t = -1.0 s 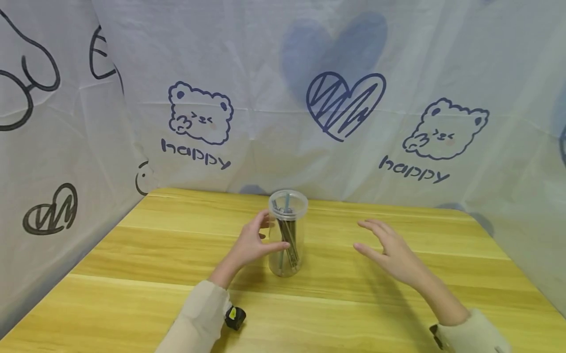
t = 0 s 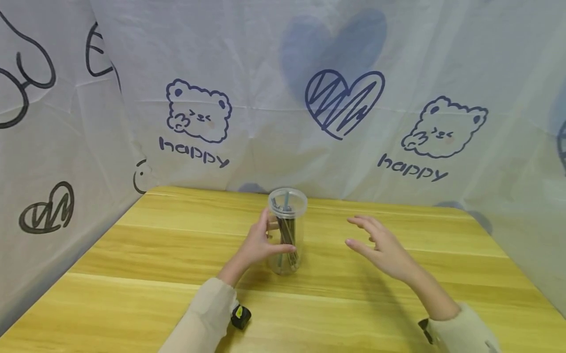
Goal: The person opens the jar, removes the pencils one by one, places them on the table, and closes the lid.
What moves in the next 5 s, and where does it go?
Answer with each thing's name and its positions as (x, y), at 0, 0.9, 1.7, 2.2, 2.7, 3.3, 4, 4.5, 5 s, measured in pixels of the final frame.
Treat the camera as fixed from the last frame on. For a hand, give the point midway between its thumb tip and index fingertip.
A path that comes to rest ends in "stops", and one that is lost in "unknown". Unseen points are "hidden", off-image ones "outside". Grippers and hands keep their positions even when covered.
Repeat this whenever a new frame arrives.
clear plastic pencil jar: (286, 236) (296, 235) (305, 238) (307, 240) stops
round translucent lid: (287, 200) (311, 205) (326, 210) (330, 212) (326, 210) (324, 210) (324, 211) (322, 211) (318, 213)
left hand: (285, 222) (298, 223) (307, 227) (311, 230) (312, 232) (308, 230) stops
right hand: (343, 226) (337, 218) (323, 202) (317, 206) (312, 207) (310, 209) (310, 209) (309, 209) (304, 214)

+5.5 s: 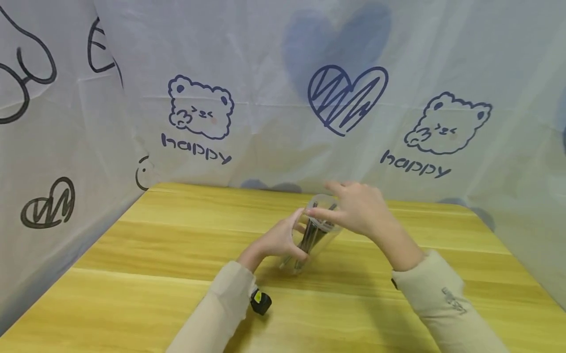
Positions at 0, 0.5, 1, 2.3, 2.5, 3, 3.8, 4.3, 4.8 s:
right hand: (312, 199) (314, 205) (315, 211) (312, 207) (313, 211) (312, 204) (318, 205) (317, 209) (321, 200)

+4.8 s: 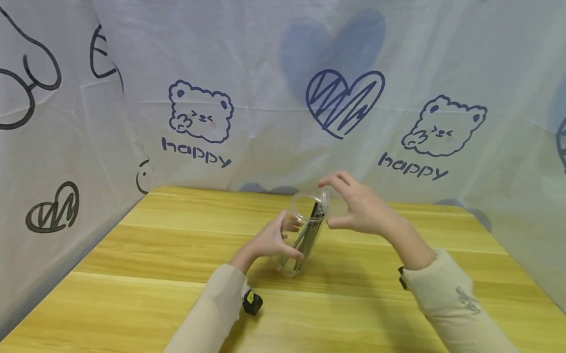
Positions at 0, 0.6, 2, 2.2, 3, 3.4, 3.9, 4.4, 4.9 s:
clear plastic pencil jar: (300, 239) (291, 238) stops
round translucent lid: (326, 204) (342, 211) (348, 222) (347, 222) (342, 224) (342, 230) stops
left hand: (299, 234) (290, 230) (287, 238) stops
right hand: (319, 202) (332, 211) (348, 221) (348, 224) (343, 230) (344, 235) (345, 239) (345, 238) (349, 230)

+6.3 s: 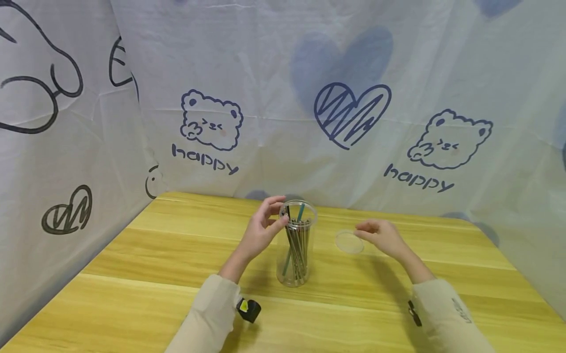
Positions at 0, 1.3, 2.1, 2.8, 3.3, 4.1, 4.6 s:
yellow pencil with eraser: hidden hidden hidden hidden (306, 237) (316, 206) (326, 190)
right hand: (350, 227) (317, 208) (301, 221) (302, 219) (306, 203) (316, 186) (329, 173)

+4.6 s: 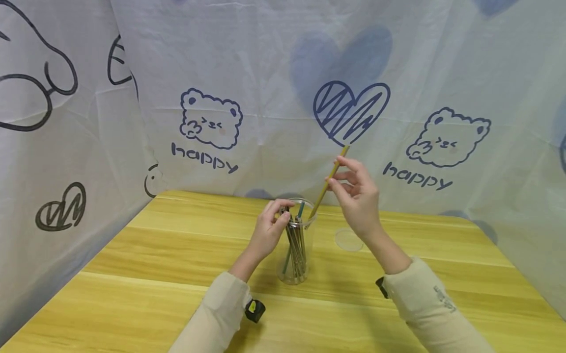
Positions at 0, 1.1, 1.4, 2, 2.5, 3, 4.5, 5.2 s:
yellow pencil with eraser: (326, 186) (344, 185) (337, 200) (332, 218) (328, 235) (324, 249) (315, 279) (312, 282)
right hand: (328, 170) (348, 164) (341, 177) (335, 194) (330, 207) (324, 220) (311, 249) (308, 255)

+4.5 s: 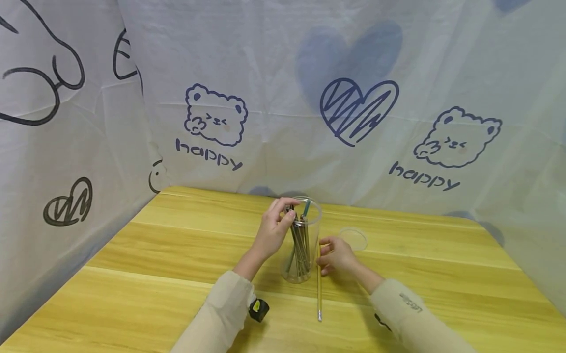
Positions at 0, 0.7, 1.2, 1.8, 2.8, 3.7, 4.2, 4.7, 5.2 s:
right hand: (315, 249) (312, 254) (313, 252) (317, 238) (328, 207) (316, 206) (304, 213) (299, 217) (299, 220)

